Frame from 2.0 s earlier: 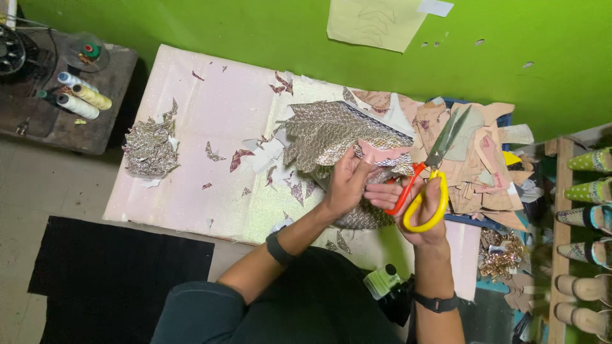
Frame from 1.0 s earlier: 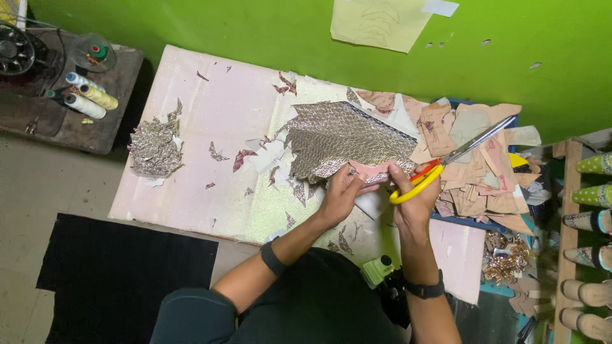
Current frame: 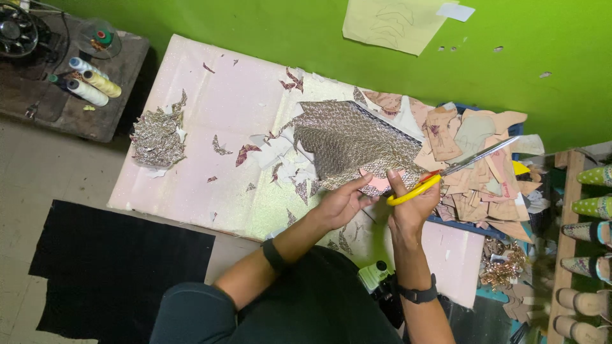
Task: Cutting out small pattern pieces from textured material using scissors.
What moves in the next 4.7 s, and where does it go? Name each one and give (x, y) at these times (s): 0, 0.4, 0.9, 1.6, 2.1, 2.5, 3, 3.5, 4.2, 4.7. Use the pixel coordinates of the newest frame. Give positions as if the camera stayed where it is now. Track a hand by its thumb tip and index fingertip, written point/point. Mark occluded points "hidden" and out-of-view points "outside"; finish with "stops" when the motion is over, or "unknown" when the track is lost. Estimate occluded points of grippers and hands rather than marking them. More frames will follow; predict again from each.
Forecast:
scissors with red and yellow handles: (446, 172) (443, 175) (443, 176) (443, 176) (442, 177) (441, 179) (441, 179) (440, 177) (438, 180) (402, 216)
small pink pattern template: (379, 183) (376, 183) (375, 186) (373, 187) (372, 187) (371, 188) (371, 188) (370, 186) (366, 179) (357, 161)
left hand: (366, 177)/(375, 175) (362, 178)/(346, 168) (372, 185)/(377, 177) (364, 176)/(374, 179) (368, 187)/(363, 190) (369, 186)/(370, 185) (371, 190)/(361, 190) (372, 188)/(360, 184) (368, 183)/(366, 179) (361, 164)/(364, 158)
right hand: (393, 174)/(420, 178) (393, 178)/(417, 181) (393, 181)/(418, 183) (390, 183)/(416, 183) (389, 184)/(415, 184) (391, 185)/(415, 186) (392, 185)/(415, 187) (391, 183)/(415, 185) (405, 185)/(416, 191) (391, 225)/(387, 230)

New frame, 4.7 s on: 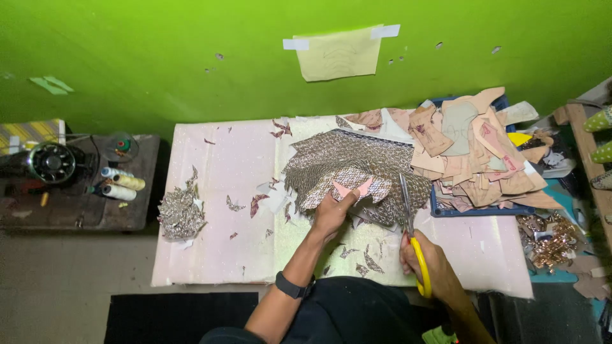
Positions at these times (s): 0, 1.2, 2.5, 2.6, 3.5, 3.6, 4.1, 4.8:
scissors with red and yellow handles: (411, 231) (389, 227) (387, 227) (387, 226) (389, 225) stops
small pink pattern template: (352, 191) (367, 197) stops
large metallic textured sheet: (349, 170) (356, 178) stops
left hand: (356, 193)/(359, 186) (373, 198)/(377, 193) (377, 200)/(382, 190) stops
right hand: (403, 244)/(402, 249) (392, 234)/(377, 247) (389, 234)/(374, 247) (391, 234)/(376, 248) (396, 235)/(379, 245) (394, 235)/(380, 248) (387, 234)/(383, 251) (397, 231)/(381, 245)

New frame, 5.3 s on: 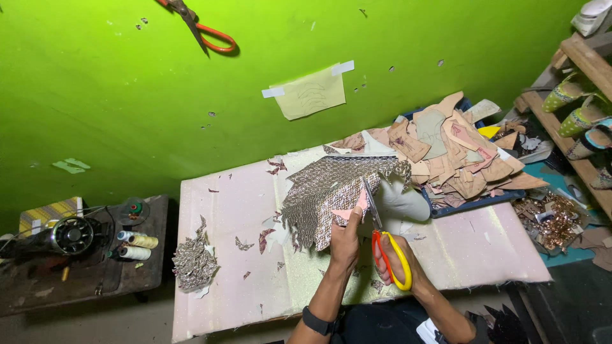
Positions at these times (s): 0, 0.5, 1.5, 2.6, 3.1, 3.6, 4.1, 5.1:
scissors with red and yellow handles: (380, 229) (393, 235) (398, 252) (397, 262) (403, 259) (400, 260) (391, 257) (390, 248)
small pink pattern template: (352, 210) (346, 209) (344, 227) (338, 236) (335, 237) (337, 240) (348, 236) (369, 225)
large metallic textured sheet: (338, 191) (339, 185) (331, 197) (322, 202) (318, 203) (316, 205) (319, 204) (335, 194)
left hand: (357, 209)/(358, 199) (349, 211)/(354, 204) (344, 234)/(347, 232) (334, 248)/(343, 237) (332, 248)/(341, 235) (333, 251)/(345, 230) (345, 246)/(354, 237) (369, 234)/(372, 227)
right hand: (388, 235)/(379, 256) (401, 244)/(398, 262) (421, 268)/(405, 276) (413, 281)/(415, 280) (414, 278)/(424, 275) (410, 282)/(420, 273) (405, 277)/(404, 274) (411, 267)/(397, 269)

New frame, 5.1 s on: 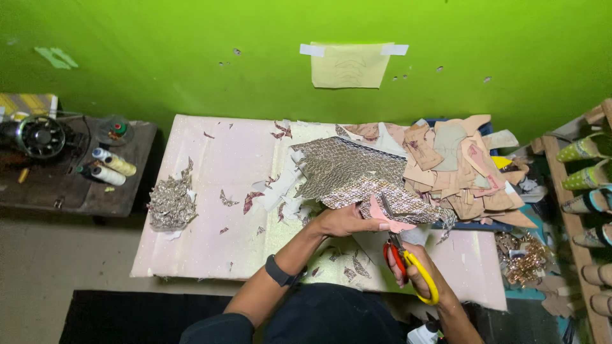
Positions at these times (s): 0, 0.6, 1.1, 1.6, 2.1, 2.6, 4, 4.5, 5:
scissors with red and yellow handles: (397, 245) (397, 245) (406, 243) (402, 244) (390, 225) (369, 206) (407, 238) (380, 292) (295, 343)
small pink pattern template: (385, 218) (388, 222) (379, 228) (369, 240) (363, 227) (333, 192) (366, 265) (337, 328) outside
large metallic textured sheet: (360, 178) (359, 180) (361, 178) (361, 183) (359, 185) (348, 205) stops
small metallic textured piece: hidden hidden hidden hidden hidden (336, 187) (364, 264) (329, 324) outside
left hand: (384, 227)/(388, 221) (387, 233)/(393, 225) (376, 240)/(383, 232) (363, 250)/(367, 239) (356, 233)/(363, 218) (334, 194)/(338, 181) (365, 269)/(355, 270) (333, 332)/(324, 338) outside
right hand: (419, 269)/(395, 264) (410, 263)/(399, 266) (420, 257)/(405, 262) (428, 263)/(408, 267) (401, 240)/(401, 250) (382, 210)/(373, 230) (382, 263)/(390, 259) (353, 316)/(366, 309) outside

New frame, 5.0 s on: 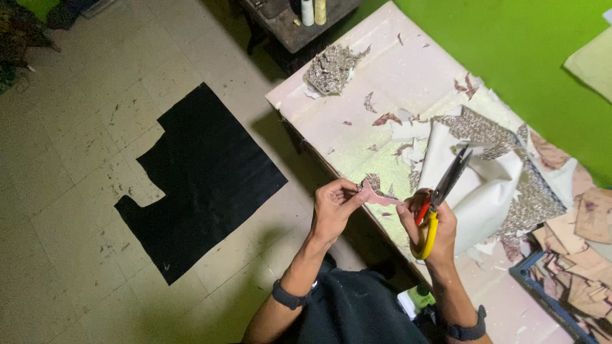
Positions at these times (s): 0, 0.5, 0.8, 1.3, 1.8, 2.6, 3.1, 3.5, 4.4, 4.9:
scissors with red and yellow handles: (434, 204) (418, 182) (441, 174) (488, 170) (529, 156) (577, 143) (557, 147) (570, 149) (555, 151) (550, 148)
small pink pattern template: (377, 198) (360, 182) (383, 170) (439, 161) (472, 143) (511, 125) (506, 129) (508, 134) (496, 139) (497, 133)
small metallic textured piece: (375, 189) (358, 174) (384, 162) (440, 152) (475, 136) (515, 119) (509, 123) (510, 130) (499, 135) (499, 129)
left hand: (365, 195)/(363, 195) (351, 180)/(348, 176) (374, 166)/(368, 166) (430, 155)/(423, 153) (466, 139)/(464, 134) (499, 119)/(486, 117) (502, 118)/(496, 117) (490, 133)/(482, 129) (481, 132)/(480, 127) (487, 120)/(479, 124)
right hand: (400, 208)/(410, 203) (384, 186)/(398, 183) (405, 178)/(417, 175) (454, 168)/(466, 173) (491, 152)/(505, 159) (537, 136)/(549, 141) (520, 141)/(534, 146) (529, 140)/(543, 146) (518, 143)/(531, 151) (516, 141)/(529, 149)

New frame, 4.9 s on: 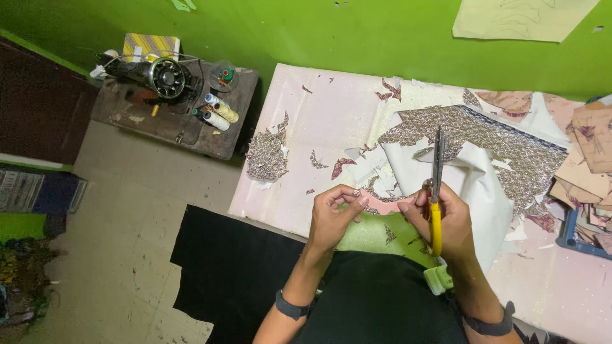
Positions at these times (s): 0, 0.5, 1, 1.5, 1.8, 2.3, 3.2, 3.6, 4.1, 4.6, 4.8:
scissors with red and yellow handles: (435, 198) (433, 198) (438, 194) (435, 190) (435, 188) (421, 189) (426, 238) (434, 223) (433, 195) (430, 183) (432, 186)
small pink pattern template: (382, 205) (382, 204) (381, 208) (382, 205) (378, 204) (374, 202) (366, 202) (376, 211) (393, 233) (387, 218) (386, 218)
small metallic textured piece: (382, 200) (381, 198) (380, 202) (380, 199) (377, 199) (374, 197) (367, 198) (379, 208) (393, 229) (389, 219) (388, 220)
left hand: (366, 199)/(364, 201) (364, 194)/(363, 194) (365, 197)/(359, 198) (376, 208)/(368, 189) (370, 205)/(361, 186) (370, 203)/(361, 185) (361, 204)/(354, 182) (371, 214)/(367, 191) (390, 234)/(391, 202) (381, 219)/(385, 203) (379, 219)/(383, 204)
right hand: (401, 207)/(418, 206) (401, 210)/(417, 205) (406, 206)/(421, 206) (407, 205)/(419, 203) (408, 202)/(415, 200) (398, 209)/(408, 206) (427, 254)/(432, 259) (420, 240)/(422, 238) (400, 213)/(416, 209) (399, 205)/(417, 199) (401, 208)/(415, 201)

